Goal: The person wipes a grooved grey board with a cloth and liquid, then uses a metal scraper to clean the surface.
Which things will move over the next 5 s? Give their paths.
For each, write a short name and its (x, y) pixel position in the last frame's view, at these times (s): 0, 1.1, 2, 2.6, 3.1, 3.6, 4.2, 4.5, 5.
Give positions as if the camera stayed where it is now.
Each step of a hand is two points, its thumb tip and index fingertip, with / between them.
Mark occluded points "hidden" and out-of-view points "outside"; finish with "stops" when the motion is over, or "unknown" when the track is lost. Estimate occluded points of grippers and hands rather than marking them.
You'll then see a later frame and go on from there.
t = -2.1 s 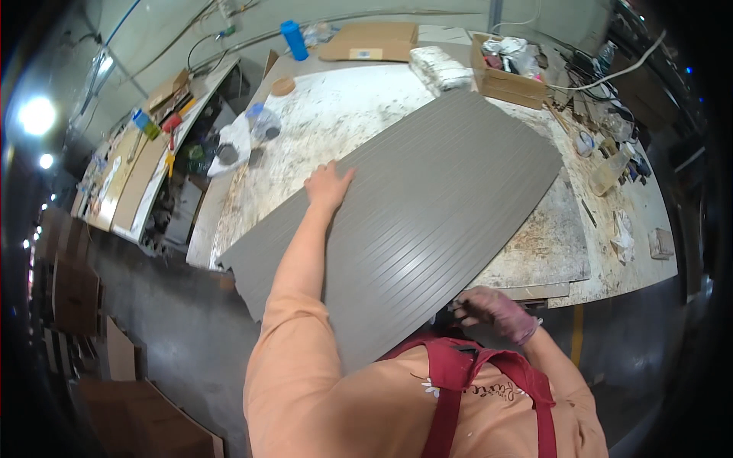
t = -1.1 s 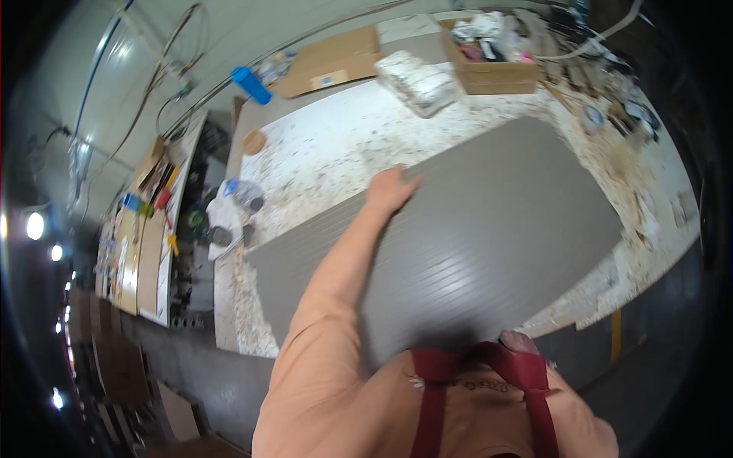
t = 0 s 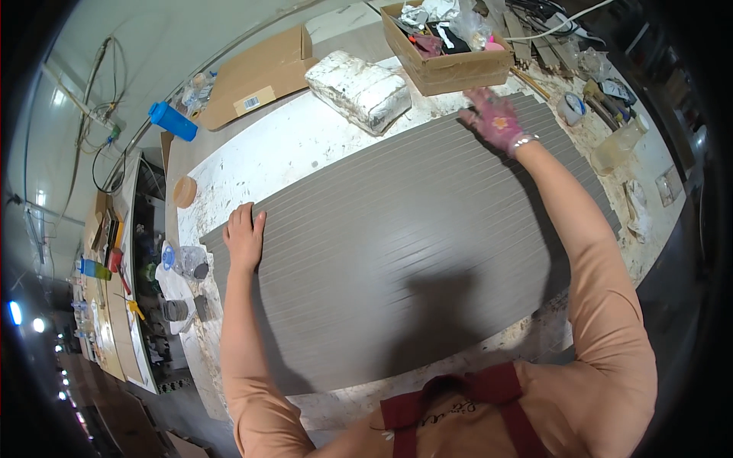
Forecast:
grooved grey board of slats: (407, 246) (393, 243) (433, 240) (427, 240) (446, 230) (462, 248) (460, 252) (447, 262) (415, 270)
left hand: (263, 215)/(250, 206) (305, 246)/(294, 245) (196, 227)/(196, 232) (205, 227)/(208, 229) (253, 301)/(234, 281) (311, 348)/(299, 336) (251, 333)/(223, 321) (246, 384)/(244, 377) (264, 398)/(262, 392)
right hand: (460, 116)/(467, 97) (522, 147)/(524, 135) (474, 94)/(478, 78) (468, 101)/(475, 86) (550, 143)/(558, 124) (581, 222)/(583, 213) (629, 198)/(633, 185) (607, 250)/(607, 239) (618, 243)/(616, 233)

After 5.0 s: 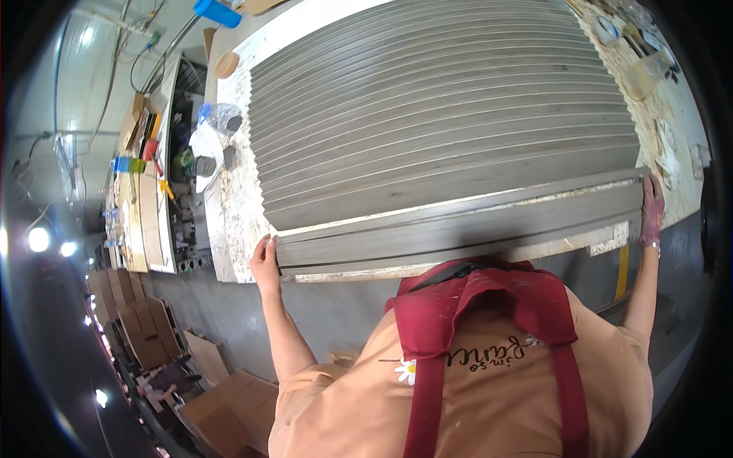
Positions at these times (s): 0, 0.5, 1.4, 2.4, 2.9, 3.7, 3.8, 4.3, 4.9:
white wiping cloth: (667, 155) (667, 155) (667, 155) (660, 136) (662, 180) (648, 142) (542, 120) (662, 135) (632, 110)
left hand: (271, 242)/(270, 238) (252, 228)/(252, 222) (269, 239)/(256, 232) (436, 246)/(417, 195) (439, 243)/(423, 190) (389, 253)/(357, 203) (391, 255)/(355, 203) (404, 251)/(368, 196) (424, 252)/(404, 188)
right hand: (647, 178)/(647, 172) (647, 163)/(647, 156) (642, 180)/(644, 167) (657, 150)/(665, 138) (654, 175)/(661, 158) (651, 144)/(649, 121) (573, 173)/(569, 144) (664, 145)/(665, 138) (625, 131)/(618, 116)

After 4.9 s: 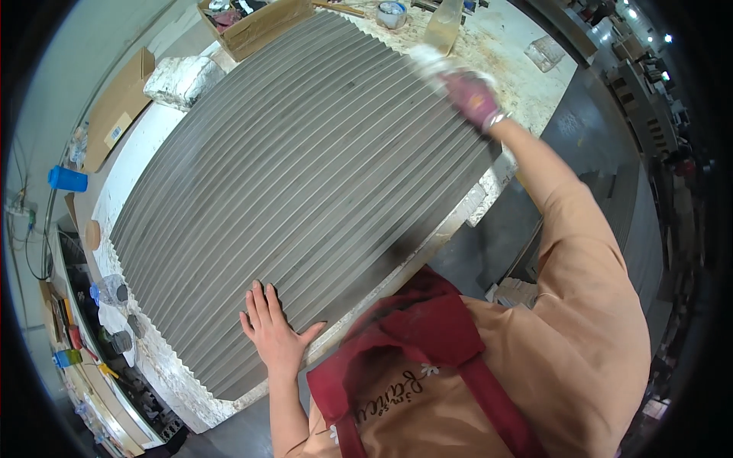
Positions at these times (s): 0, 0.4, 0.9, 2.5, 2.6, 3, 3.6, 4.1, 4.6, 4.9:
white wiping cloth: (438, 69) (307, 169) (291, 181) (290, 193) (304, 187) (138, 257) (128, 243) (163, 157) (114, 228) (158, 170)
left hand: (321, 327)/(266, 290) (319, 327)/(260, 291) (269, 254)/(248, 227) (299, 236)/(279, 214) (341, 223)/(320, 190) (154, 274)/(145, 269) (135, 257)/(137, 262) (161, 185)/(156, 186) (116, 239)/(120, 240) (167, 176)/(157, 168)
right hand: (439, 93)/(427, 85) (338, 179)/(320, 170) (330, 232)/(304, 184) (386, 114)/(375, 82) (387, 97)/(375, 69) (390, 102)/(377, 76) (397, 101)/(377, 74) (396, 102)/(378, 75) (390, 106)/(377, 77) (397, 108)/(383, 78)

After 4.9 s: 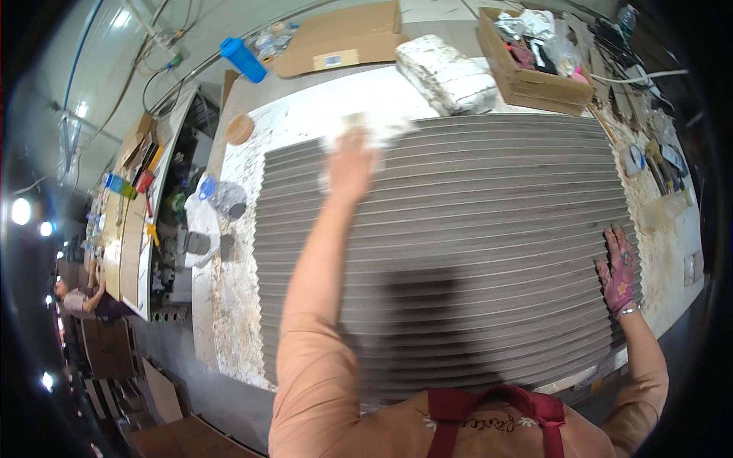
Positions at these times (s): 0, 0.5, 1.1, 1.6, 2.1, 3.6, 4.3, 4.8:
white wiping cloth: (364, 137) (503, 175) (577, 122) (569, 149) (591, 171) hidden hidden hidden
wide metal scraper: (227, 246) (227, 246) (227, 246) (227, 246) (227, 246) (227, 246) (227, 246) (248, 267)
left hand: (373, 153)/(366, 135) (484, 227)/(487, 170) (348, 146)/(336, 131) (350, 143)/(340, 128) (351, 141)/(341, 127) (385, 395)/(384, 363) (235, 252)/(217, 243) (242, 288)/(232, 268)
right hand: (602, 265)/(610, 232) (515, 158)/(494, 144) (576, 130)/(575, 115) (569, 161)/(569, 143) (589, 186)/(587, 171) (473, 370)/(456, 350) (305, 342)/(290, 319) (239, 299)/(252, 272)

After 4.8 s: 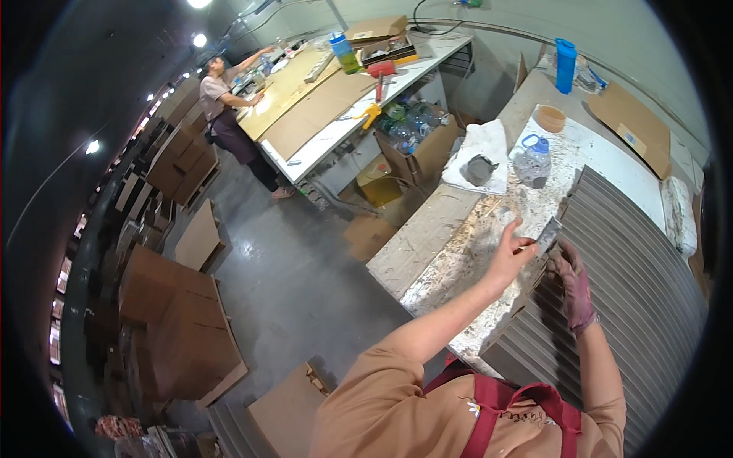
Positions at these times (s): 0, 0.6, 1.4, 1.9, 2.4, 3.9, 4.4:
wide metal scraper: (547, 236) (543, 214) (528, 216) (502, 170) (480, 155) (493, 163) (488, 168)
thin metal spatula strip: hidden hidden hidden (478, 154) (467, 156) (462, 156) (463, 164)
left hand: (535, 248)/(521, 222) (481, 178)/(479, 178) (481, 154)/(481, 156) (464, 140)/(459, 144) (459, 146)/(453, 150) (442, 153)/(445, 160) (447, 167)/(449, 171)
right hand: (561, 260)/(558, 245) (547, 217)/(541, 211) (536, 218)/(527, 218) (503, 175)/(511, 160) (480, 160)/(486, 150) (501, 158)/(491, 163) (501, 169)/(485, 171)

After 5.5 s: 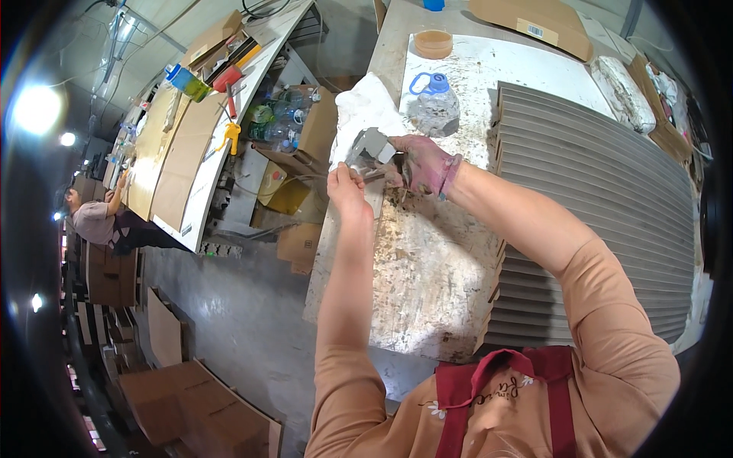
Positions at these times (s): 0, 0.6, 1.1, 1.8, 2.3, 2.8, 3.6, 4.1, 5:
wide metal scraper: (377, 145) (374, 123) (390, 144) (380, 129) (391, 131) (366, 123) (362, 125) (374, 114) (440, 138)
thin metal spatula strip: (355, 153) (362, 135) (363, 142) (367, 142) (362, 144) hidden hidden (364, 147) hidden
left hand: (339, 162)/(346, 170) (359, 141)/(353, 146) (351, 139)/(345, 143) (364, 137)/(358, 140) (353, 140)/(347, 143) (362, 137)/(358, 138) (354, 135)/(348, 137) (353, 143)/(348, 145) (352, 143)/(344, 134)
right hand: (389, 138)/(382, 154) (387, 119)/(381, 128) (397, 143)/(387, 149) (389, 135)/(380, 141) (404, 124)/(388, 136) (374, 127)/(379, 115) (372, 131)/(374, 122) (387, 109)/(378, 117) (461, 136)/(430, 139)

